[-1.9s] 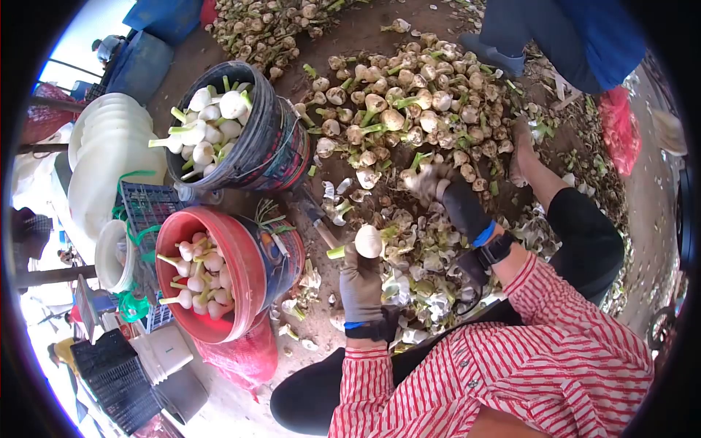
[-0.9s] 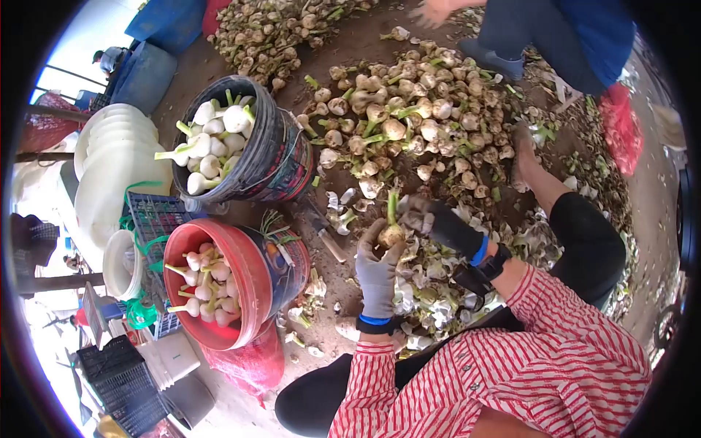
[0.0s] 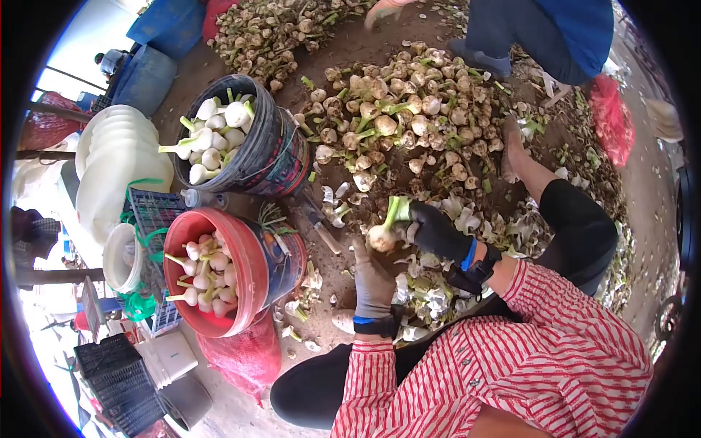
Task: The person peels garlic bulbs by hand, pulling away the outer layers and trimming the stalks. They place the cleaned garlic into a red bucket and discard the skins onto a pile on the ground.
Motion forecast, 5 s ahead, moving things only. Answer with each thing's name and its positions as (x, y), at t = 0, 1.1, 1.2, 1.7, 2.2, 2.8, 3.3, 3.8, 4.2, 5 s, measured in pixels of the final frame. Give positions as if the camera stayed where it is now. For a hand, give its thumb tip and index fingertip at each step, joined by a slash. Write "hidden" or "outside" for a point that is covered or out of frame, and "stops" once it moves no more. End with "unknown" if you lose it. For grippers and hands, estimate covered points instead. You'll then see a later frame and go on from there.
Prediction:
garlic bulb with stalk: (381, 238) (353, 246) (301, 251) hidden hidden hidden hidden hidden hidden hidden
garlic bulb with stalk: (416, 165) (416, 165) (416, 165) (406, 174) (374, 227) (380, 246) (380, 242) (388, 252) (360, 247) (388, 250)
left hand: (361, 238)/(388, 230) (333, 248)/(344, 238) (283, 259)/(293, 245) (353, 226)/(362, 218) (383, 235)/(371, 221) (362, 246)/(385, 236) (370, 248)/(377, 228) (397, 255)/(380, 235) (340, 250)/(355, 238) (384, 246)/(382, 238)
right hand: (402, 229)/(399, 222) (424, 206)/(409, 205) (442, 260)/(438, 248) (409, 183)/(408, 167) (378, 226)/(378, 223) (395, 237)/(391, 236) (404, 231)/(393, 223) (413, 237)/(399, 232) (426, 254)/(415, 243) (405, 240)/(401, 232)

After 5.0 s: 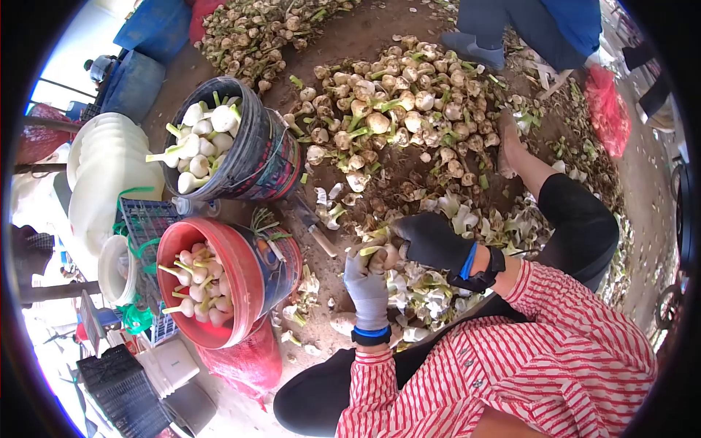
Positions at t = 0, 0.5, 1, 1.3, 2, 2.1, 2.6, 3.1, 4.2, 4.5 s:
garlic bulb with stalk: (386, 256) (363, 247) (379, 244) (378, 244) (176, 322) (204, 326) stops
garlic bulb with stalk: hidden hidden hidden hidden hidden hidden (385, 228) (383, 244) (369, 237) (373, 234)
left hand: (381, 252)/(378, 243) (349, 252)/(356, 238) (363, 246)/(364, 236) (360, 245)/(362, 240) (243, 274)/(253, 242) (316, 239)/(320, 221) (406, 239)/(375, 217) (397, 253)/(374, 232) (383, 247)/(358, 224) (392, 243)/(360, 224)
right hand: (402, 244)/(398, 236) (398, 258)/(392, 236) (382, 241)/(374, 235) (392, 250)/(376, 231) (457, 178)/(448, 164) (449, 178)/(444, 165) (388, 226)/(382, 217) (394, 237)/(391, 230) (397, 230)/(394, 228) (387, 229)/(380, 225)

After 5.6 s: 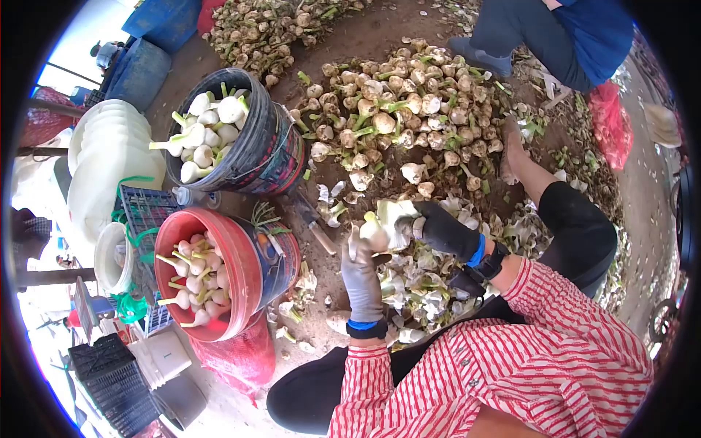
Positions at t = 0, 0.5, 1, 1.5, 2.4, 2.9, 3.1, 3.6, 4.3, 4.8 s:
garlic bulb with stalk: (375, 235) (370, 250) (370, 257) (368, 261) (350, 265) (362, 249) (361, 258) (358, 241) (191, 284) hidden
garlic bulb with stalk: (426, 188) (426, 188) (426, 188) (426, 188) (426, 188) (426, 188) (426, 188) (426, 188) (425, 188) (390, 227)
left hand: (366, 239)/(362, 229) (349, 249)/(370, 230) (346, 253)/(361, 231) (342, 256)/(359, 233) (325, 258)/(339, 234) (337, 248)/(357, 228) (341, 251)/(360, 227) (331, 248)/(345, 231) (259, 266)/(266, 245) (401, 232)/(378, 215)
right hand: (407, 230)/(397, 228) (430, 259)/(414, 241) (422, 234)/(412, 232) (422, 236)/(395, 199) (420, 259)/(391, 226) (399, 251)/(384, 228) (397, 263)/(383, 253) (407, 240)/(397, 225) (419, 207)/(420, 191) (408, 217)/(400, 223)

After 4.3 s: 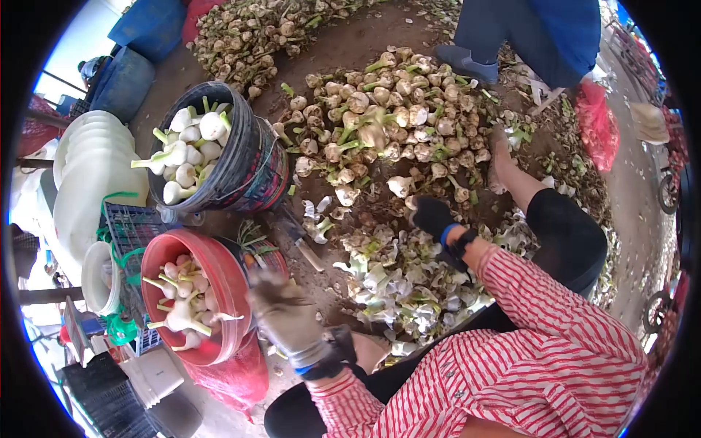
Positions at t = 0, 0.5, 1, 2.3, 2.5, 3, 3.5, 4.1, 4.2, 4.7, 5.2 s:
garlic bulb with stalk: (413, 203) (380, 247) (382, 266) (379, 291) (350, 285) (347, 263) (354, 277) (186, 312) (184, 304) hidden hidden
garlic bulb with stalk: hidden hidden hidden hidden hidden hidden hidden hidden hidden (347, 258) (369, 267)
left hand: (249, 295)/(254, 273) (391, 253)/(366, 235) (395, 273)/(371, 251) (371, 278)/(379, 271) (332, 280)/(345, 271) (325, 271)/(335, 258) (334, 276)/(343, 256) (195, 329)/(203, 287) (237, 298)/(247, 264) (361, 267)/(334, 247) (383, 277)/(357, 251)
right hand: (407, 222)/(408, 206) (397, 235)/(389, 241) (388, 256)/(387, 249) (413, 267)/(398, 260) (403, 285)/(394, 280) (415, 260)/(406, 243) (415, 256)/(410, 249) (349, 181)/(341, 174) (348, 183)/(337, 174) (358, 244)/(352, 230) (372, 254)/(361, 247)

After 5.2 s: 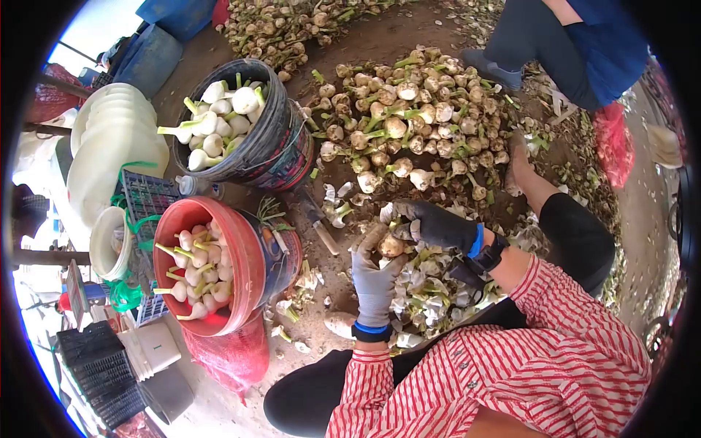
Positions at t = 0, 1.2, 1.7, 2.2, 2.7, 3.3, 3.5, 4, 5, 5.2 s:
garlic bulb with stalk: (391, 245) (375, 245) (377, 255) (372, 260) (348, 253) hidden hidden hidden hidden hidden
garlic bulb with stalk: (402, 168) (402, 168) (402, 168) (402, 168) (402, 168) (397, 167) (372, 210) (380, 235) (365, 233) (372, 243)
left hand: (403, 257)/(380, 229) (370, 248)/(366, 230) (355, 256)/(384, 230) (376, 254)/(377, 231) (337, 252)/(348, 237) (339, 230)/(343, 218) (383, 227)/(355, 212) (395, 250)/(368, 222) (356, 241)/(348, 228) (376, 253)/(365, 228)
right hand: (395, 231)/(385, 225) (398, 238)/(395, 227) (439, 218)/(408, 218) (421, 282)/(396, 277) (421, 293)/(412, 278) (399, 166)/(396, 158) (389, 194)/(382, 194) (391, 227)/(382, 220) (401, 224)/(391, 223) (411, 226)/(399, 229)

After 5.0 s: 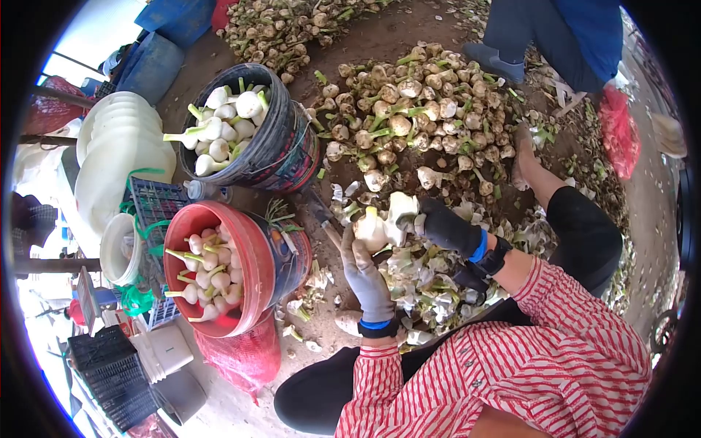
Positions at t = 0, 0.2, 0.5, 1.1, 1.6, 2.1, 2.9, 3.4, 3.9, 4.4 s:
garlic bulb with stalk: (371, 232) (379, 243) (379, 237) (388, 242) (397, 246) (405, 250) (380, 262) (392, 255) (379, 266) (370, 261)
left hand: (362, 241)/(355, 227) (383, 252)/(371, 227) (379, 251)/(372, 227) (399, 256)/(376, 217) (399, 273)/(390, 223) (411, 260)/(394, 226) (382, 245)/(381, 231) (375, 247)/(384, 234) (370, 248)/(379, 240) (392, 254)/(373, 236)
right hand: (407, 223)/(397, 222) (417, 224)/(405, 227) (424, 210)/(412, 186) (415, 226)/(407, 215) (428, 196)/(419, 181) (422, 227)/(414, 217) (444, 211)/(419, 218) (403, 247)/(390, 225) (424, 244)/(399, 229) (402, 253)/(397, 236)

